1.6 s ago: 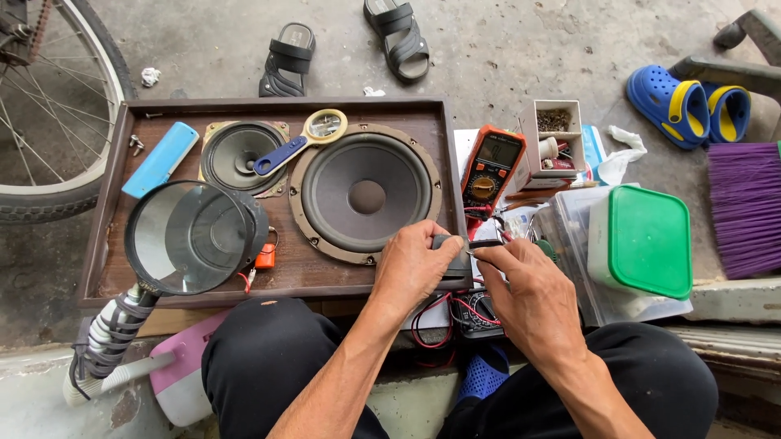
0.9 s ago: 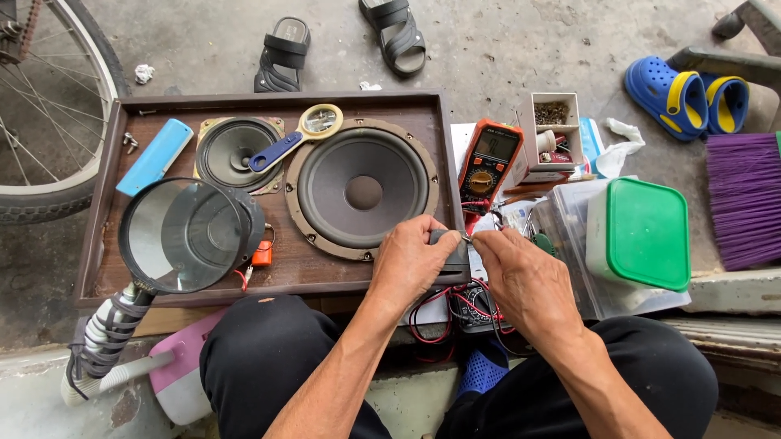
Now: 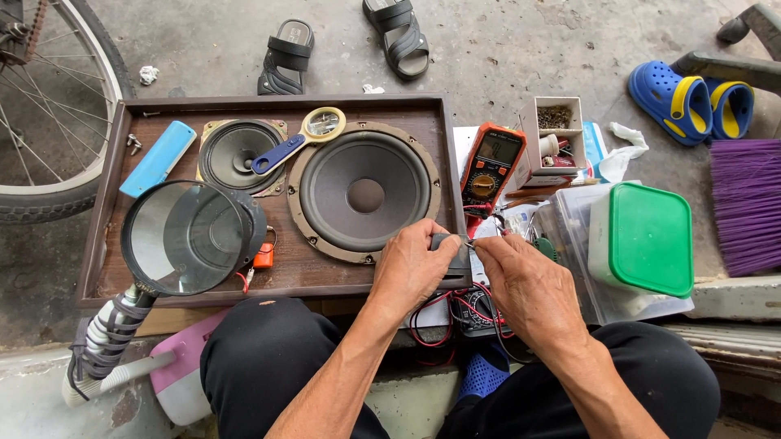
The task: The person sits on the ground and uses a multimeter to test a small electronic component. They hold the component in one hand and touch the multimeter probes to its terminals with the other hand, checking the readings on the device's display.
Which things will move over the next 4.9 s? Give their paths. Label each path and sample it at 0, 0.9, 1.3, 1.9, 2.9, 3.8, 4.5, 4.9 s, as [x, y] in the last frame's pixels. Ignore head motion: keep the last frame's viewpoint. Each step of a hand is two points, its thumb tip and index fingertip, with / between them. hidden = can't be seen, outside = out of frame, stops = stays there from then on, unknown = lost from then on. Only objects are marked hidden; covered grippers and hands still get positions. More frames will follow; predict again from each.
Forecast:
black multimeter probe: [486, 252] [489, 254] [490, 268] [492, 270] [487, 260] [495, 259] stops
right hand: [480, 249]/[476, 253] [482, 254]/[477, 253] [485, 270]/[484, 269] [484, 274]/[481, 270] [477, 256]/[478, 255] [498, 252]/[481, 259] [495, 259]/[479, 266] [497, 253]/[483, 278]

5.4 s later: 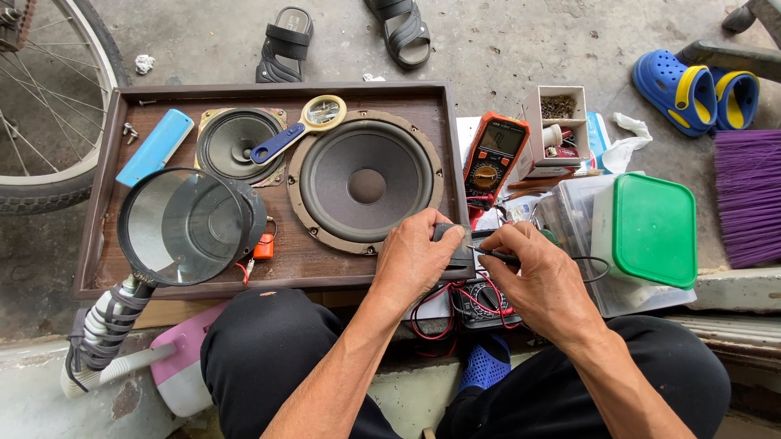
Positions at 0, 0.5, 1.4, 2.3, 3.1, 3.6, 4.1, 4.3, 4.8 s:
right hand: [484, 261]/[484, 250] [486, 270]/[487, 266] [485, 265]/[488, 266] [482, 262]/[485, 265] [481, 264]/[481, 263] [482, 254]/[480, 252] [485, 247]/[481, 251] [487, 257]/[484, 260] [487, 256]/[482, 260]

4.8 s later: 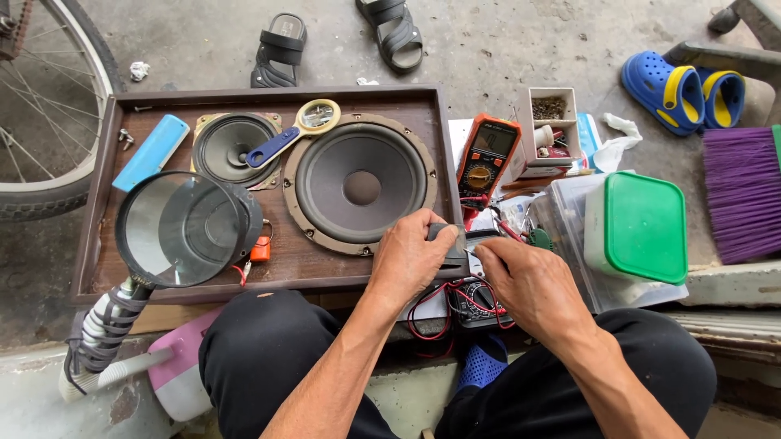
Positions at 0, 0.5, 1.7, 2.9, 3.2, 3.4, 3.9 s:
small dark gray rectangular component: [449, 245] [446, 239] [487, 265] [493, 224] [525, 261] [508, 241] [548, 198]
black multimeter probe: [494, 263] [502, 240] [528, 273] [563, 223] [514, 242] [557, 274] [603, 345]
red multimeter probe: [511, 232] [511, 232] [511, 232] [511, 232] [511, 232] [551, 260] [593, 313]
left hand: [453, 229]/[449, 234] [448, 229]/[444, 209] [501, 252]/[506, 236] [493, 223]/[480, 244] [522, 262]/[521, 250] [502, 239]/[497, 232] [545, 196]/[542, 203]
right hand: [481, 254]/[476, 259] [500, 229]/[485, 236] [515, 248]/[504, 246] [542, 230]/[537, 234] [507, 247]/[517, 248] [548, 276]/[548, 275] [577, 332]/[582, 332]

